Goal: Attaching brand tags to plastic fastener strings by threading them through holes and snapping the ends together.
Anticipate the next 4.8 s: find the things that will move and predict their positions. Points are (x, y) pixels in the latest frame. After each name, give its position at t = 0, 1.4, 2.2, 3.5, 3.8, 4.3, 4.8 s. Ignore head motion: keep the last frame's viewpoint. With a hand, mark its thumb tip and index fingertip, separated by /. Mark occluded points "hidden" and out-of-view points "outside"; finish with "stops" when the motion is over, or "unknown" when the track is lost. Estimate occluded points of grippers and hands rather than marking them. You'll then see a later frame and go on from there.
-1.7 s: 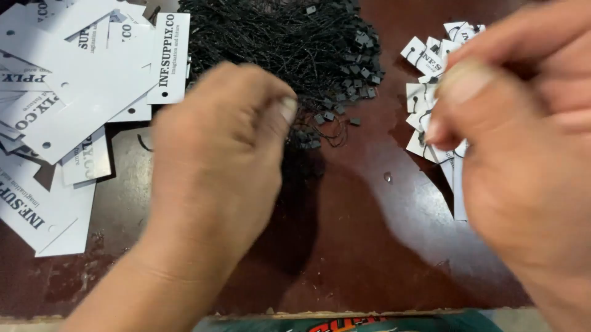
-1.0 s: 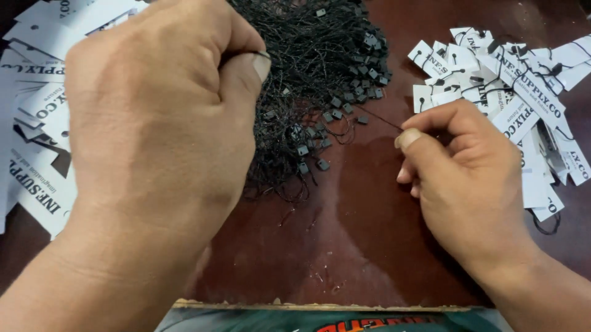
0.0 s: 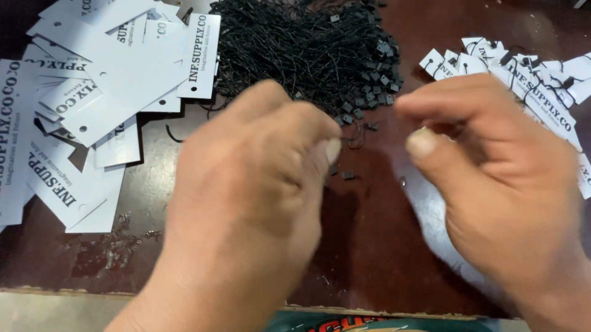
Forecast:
white brand tag: (125, 99) (123, 97) (128, 94) (347, 184) (341, 192) (370, 227) (396, 240)
black fastener string: hidden (340, 178) (346, 175) (356, 143) (371, 185) (363, 142) hidden
left hand: (326, 139)/(333, 150) (97, 126)/(36, 110) (102, 121)/(72, 125) (325, 140)/(346, 124) (341, 125)/(369, 111) (367, 169)/(380, 148) (356, 169)/(360, 177)
right hand: (412, 137)/(402, 107) (342, 164)/(349, 164) (350, 155)/(361, 166) (352, 151)/(352, 152) (372, 142)/(375, 145) (369, 149)/(371, 150) (369, 152)/(363, 161)

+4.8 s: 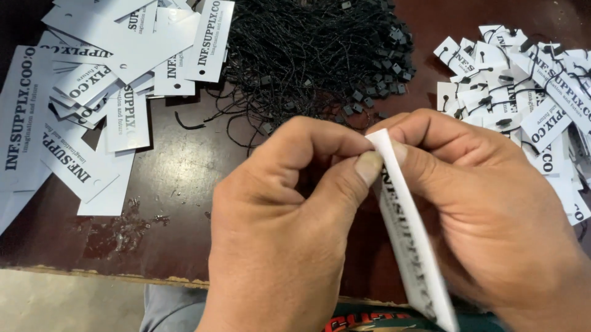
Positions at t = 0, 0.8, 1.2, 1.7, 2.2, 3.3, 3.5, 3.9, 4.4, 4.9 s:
white brand tag: (408, 231) (387, 233) (372, 229) (369, 162) (411, 193) (401, 176) (415, 140) (425, 143) (444, 171) (387, 186)
black fastener string: hidden hidden (374, 159) (389, 199) (398, 162) (370, 124) (366, 118) (396, 95) (391, 105) (362, 109)
left hand: (368, 159)/(372, 167) (369, 156)/(360, 170) (372, 168)/(371, 160) (371, 176)/(379, 153) (383, 166)/(390, 157) (359, 134)/(346, 152) (308, 121)/(300, 140) (150, 96)/(142, 99) (358, 141)/(349, 155) (350, 129)/(338, 158)
right hand: (381, 143)/(375, 152) (381, 163)/(367, 164) (386, 151)/(383, 163) (382, 149)/(376, 177) (391, 129)/(379, 147) (390, 121)/(371, 128) (423, 98)/(416, 118) (423, 98)/(410, 99) (422, 102)/(398, 110) (388, 150)/(362, 127)

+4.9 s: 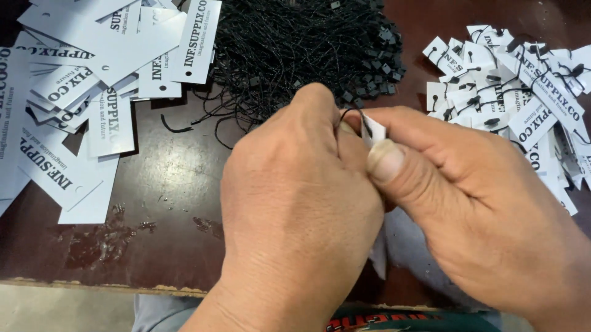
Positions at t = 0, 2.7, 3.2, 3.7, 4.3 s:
white brand tag: (379, 189) (463, 172) (452, 99) (459, 164) (456, 166)
black fastener string: (353, 111) (453, 141) (458, 103) (439, 124) (453, 126)
left hand: (341, 131)/(328, 161) (420, 225)/(425, 136) (431, 200)/(436, 156) (421, 159)/(411, 176) (421, 165)/(411, 171)

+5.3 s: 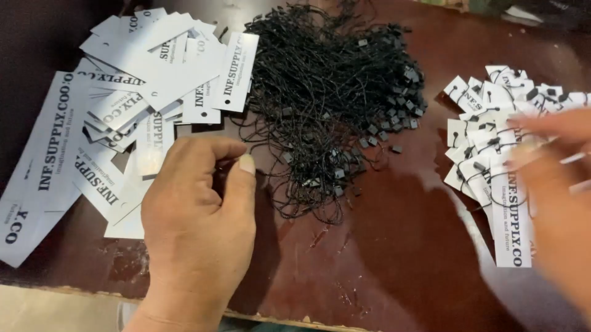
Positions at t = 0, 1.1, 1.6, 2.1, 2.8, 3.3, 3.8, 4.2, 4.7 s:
black fastener string: hidden hidden hidden hidden hidden hidden hidden (374, 161) (386, 199)
left hand: (241, 163)/(242, 157) (258, 158)/(254, 145) (395, 215)/(401, 153) (324, 123)/(343, 135) (386, 179)/(377, 162) (362, 154)/(339, 171) (422, 177)/(394, 182) (369, 145)/(363, 183) (223, 152)/(212, 141)
right hand: (519, 140)/(505, 118) (425, 158)/(432, 167) (446, 165)/(432, 168) unknown

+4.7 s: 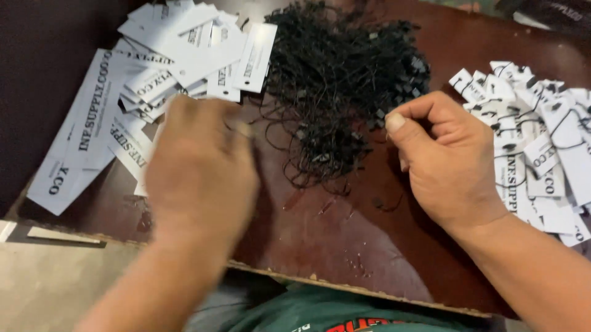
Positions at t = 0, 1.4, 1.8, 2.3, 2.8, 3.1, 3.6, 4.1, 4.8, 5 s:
white brand tag: (209, 57) (391, 117) (395, 164) (408, 128) (403, 137) (403, 136) (417, 198) (426, 181) (405, 171) (410, 170)
black fastener string: (392, 175) hidden hidden hidden hidden hidden hidden hidden (391, 107) (391, 119)
left hand: (243, 124)/(233, 114) (398, 129)/(394, 104) (417, 123)/(410, 94) (415, 128)/(408, 109) (411, 136)/(418, 140) (411, 136)/(414, 135) (399, 142)/(413, 137) (403, 130)/(386, 139) (343, 19)/(357, 25) (320, 47)/(322, 52)
right hand: (394, 116)/(394, 128) (407, 130)/(406, 135) (412, 125)/(414, 135) (412, 128)/(412, 132) (405, 137)/(420, 131) (405, 138)/(410, 134) (407, 140)/(408, 135) (422, 138)/(403, 132) (412, 135)/(407, 130) (417, 128)/(422, 99)

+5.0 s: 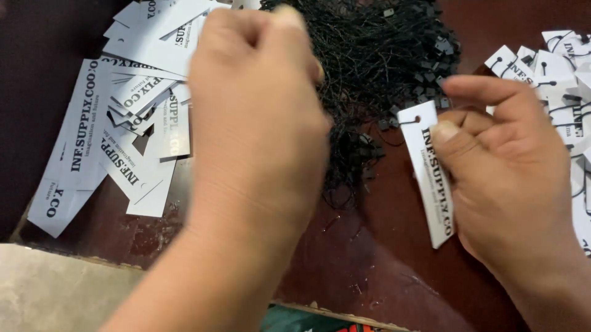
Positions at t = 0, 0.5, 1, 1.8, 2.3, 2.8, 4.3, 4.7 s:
white brand tag: (428, 175) (429, 169) (449, 158) (435, 149) (437, 153) (420, 151) (437, 139) (575, 87)
black fastener string: (399, 124) (400, 126) (442, 102) (434, 113) (434, 122) (420, 113) (439, 108) outside
left hand: (301, 47)/(303, 54) (380, 156)/(365, 139) (420, 128)/(400, 148) (387, 133)/(401, 152) (404, 135)/(406, 145) (419, 138)/(427, 144) (311, 153)/(309, 151) (278, 164)/(277, 156)
right hand: (435, 128)/(443, 93) (402, 168)/(437, 116) (455, 118)/(462, 95) (441, 133)/(428, 111) (458, 133)/(425, 125) (426, 147)/(419, 115) (450, 126)/(462, 117) outside

